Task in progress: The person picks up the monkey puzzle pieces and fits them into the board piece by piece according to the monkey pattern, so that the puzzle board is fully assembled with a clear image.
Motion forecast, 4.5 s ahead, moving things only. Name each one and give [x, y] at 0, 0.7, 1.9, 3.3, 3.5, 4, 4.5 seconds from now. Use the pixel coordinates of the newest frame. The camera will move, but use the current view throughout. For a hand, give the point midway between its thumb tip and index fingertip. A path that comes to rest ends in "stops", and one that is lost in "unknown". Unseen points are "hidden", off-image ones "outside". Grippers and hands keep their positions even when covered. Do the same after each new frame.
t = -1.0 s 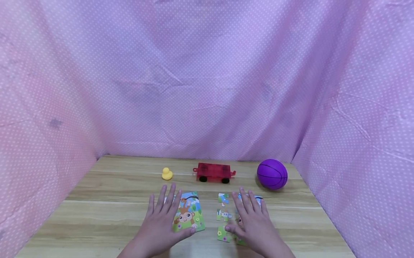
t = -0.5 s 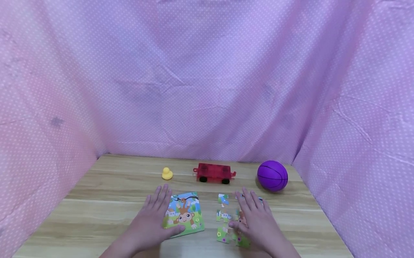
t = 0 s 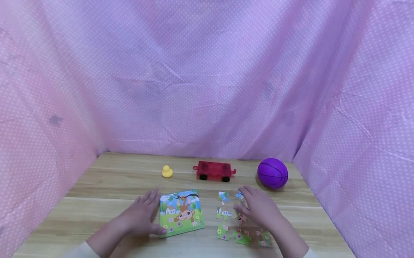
sky and leaves corner puzzle piece: [223, 196] [223, 196] [207, 192] [176, 196] stops
left hand: [161, 213] [169, 212] unknown
right hand: [236, 199] [225, 198] [208, 196] [175, 202] stops

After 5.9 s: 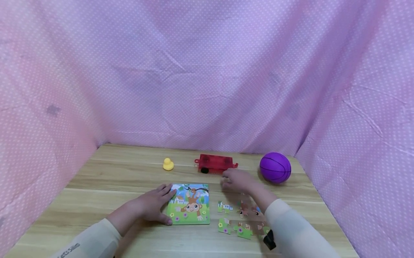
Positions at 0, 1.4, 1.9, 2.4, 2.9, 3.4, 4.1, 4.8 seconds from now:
branch and monkey tail puzzle piece: hidden [225, 186] [197, 189] [187, 190] [187, 190] [187, 190] [188, 191] [190, 190]
right hand: [220, 184] [225, 190] [198, 193] [186, 196] [183, 196] [183, 196] [186, 200] [193, 192]

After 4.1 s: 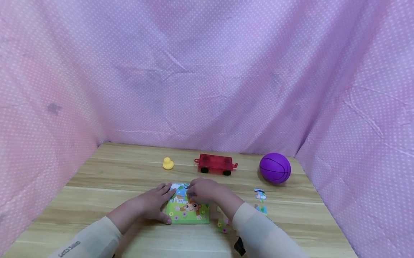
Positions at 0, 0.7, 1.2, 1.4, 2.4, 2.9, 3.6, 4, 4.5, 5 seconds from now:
sky and branch corner puzzle piece: [259, 193] [259, 193] [259, 193] hidden hidden hidden [252, 192] [250, 191] [229, 188] [207, 190]
right hand: [186, 200] [193, 191] [234, 183] [247, 187] [256, 192] [255, 191] [250, 196] [247, 193] [227, 186] [205, 188]

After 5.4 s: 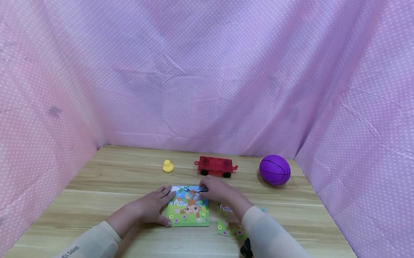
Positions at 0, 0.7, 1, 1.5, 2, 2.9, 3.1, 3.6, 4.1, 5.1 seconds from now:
right hand: [197, 195] [194, 197] [194, 197] [194, 198] [195, 197] [194, 198] [194, 198] [197, 200] [213, 198] [219, 202]

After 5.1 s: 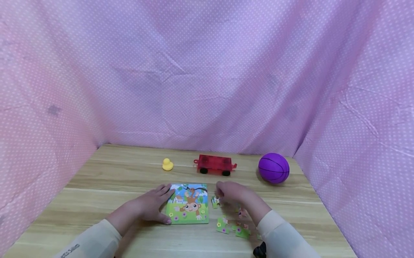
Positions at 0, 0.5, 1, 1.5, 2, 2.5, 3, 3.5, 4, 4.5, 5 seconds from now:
white house puzzle piece: [218, 201] [205, 194] [179, 202] stops
right hand: [218, 200] [203, 193] [181, 201] [178, 206] stops

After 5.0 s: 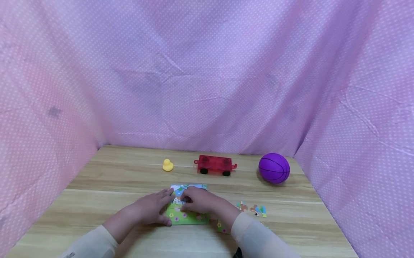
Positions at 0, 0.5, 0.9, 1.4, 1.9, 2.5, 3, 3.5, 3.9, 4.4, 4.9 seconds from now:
grass and flowers corner puzzle piece: [222, 227] [222, 227] [221, 226] [220, 224] [218, 222] [199, 211] [181, 211] [176, 213] [174, 214] stops
right hand: [179, 207] [206, 206] [220, 229] [220, 230] [215, 219] [196, 206] [179, 206] [174, 209] [172, 210] [172, 211] [172, 214]

